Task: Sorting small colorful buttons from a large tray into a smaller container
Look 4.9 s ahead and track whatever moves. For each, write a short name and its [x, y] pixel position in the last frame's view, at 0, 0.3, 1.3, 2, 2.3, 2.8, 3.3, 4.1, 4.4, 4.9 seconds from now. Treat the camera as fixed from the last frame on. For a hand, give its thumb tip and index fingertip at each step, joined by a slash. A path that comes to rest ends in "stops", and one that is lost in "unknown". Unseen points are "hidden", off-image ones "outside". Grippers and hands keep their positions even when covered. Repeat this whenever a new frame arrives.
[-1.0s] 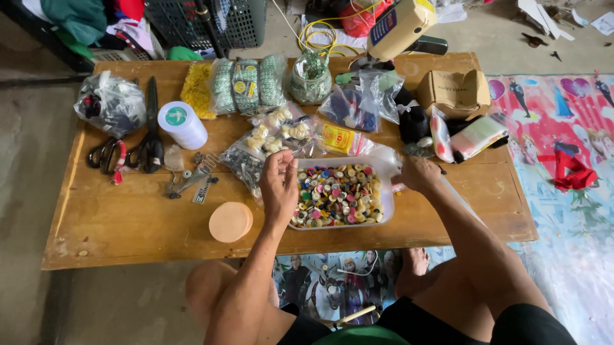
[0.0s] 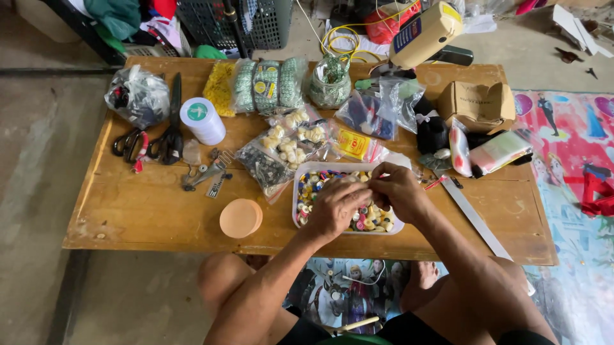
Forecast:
small clear zip bag: [372, 195] [348, 193] [348, 194] [346, 194] [344, 198] [340, 198] [324, 179] [307, 183] [311, 187] [338, 193]
left hand: [364, 200]/[373, 192] [356, 192]/[351, 194] [367, 214]/[352, 187] [354, 212]/[348, 197] [357, 212]/[355, 197] [353, 210]/[354, 190] [333, 189]/[329, 174] [329, 196]/[316, 179] [333, 197]/[321, 187] [354, 206]/[345, 194]
right hand: [368, 182]/[372, 178] [370, 174]/[371, 174] [353, 198]/[351, 195] [346, 216]/[342, 209] [346, 204]/[341, 200] [344, 202]/[337, 199] [355, 177]/[350, 172] [329, 199]/[332, 203] [343, 186]/[347, 195] [351, 190]/[349, 183]

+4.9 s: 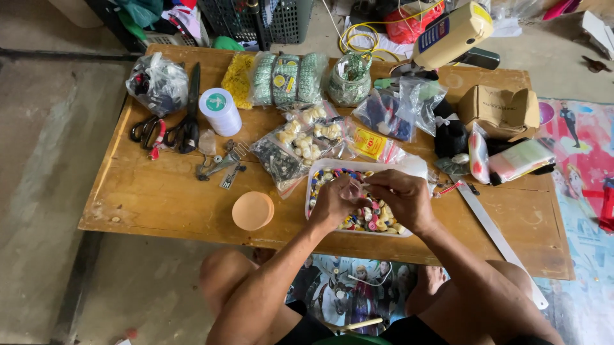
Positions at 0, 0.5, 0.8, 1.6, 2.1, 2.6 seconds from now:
left hand: [368, 205]/[360, 193] [371, 205]/[363, 199] [363, 204]/[361, 202] [371, 204]/[361, 201] [354, 192]/[351, 201] [364, 193]/[362, 183]
right hand: [368, 189]/[365, 182] [363, 191]/[358, 187] [350, 202]/[352, 191] [357, 197]/[358, 193] [351, 202]/[348, 198] [366, 187]/[363, 182]

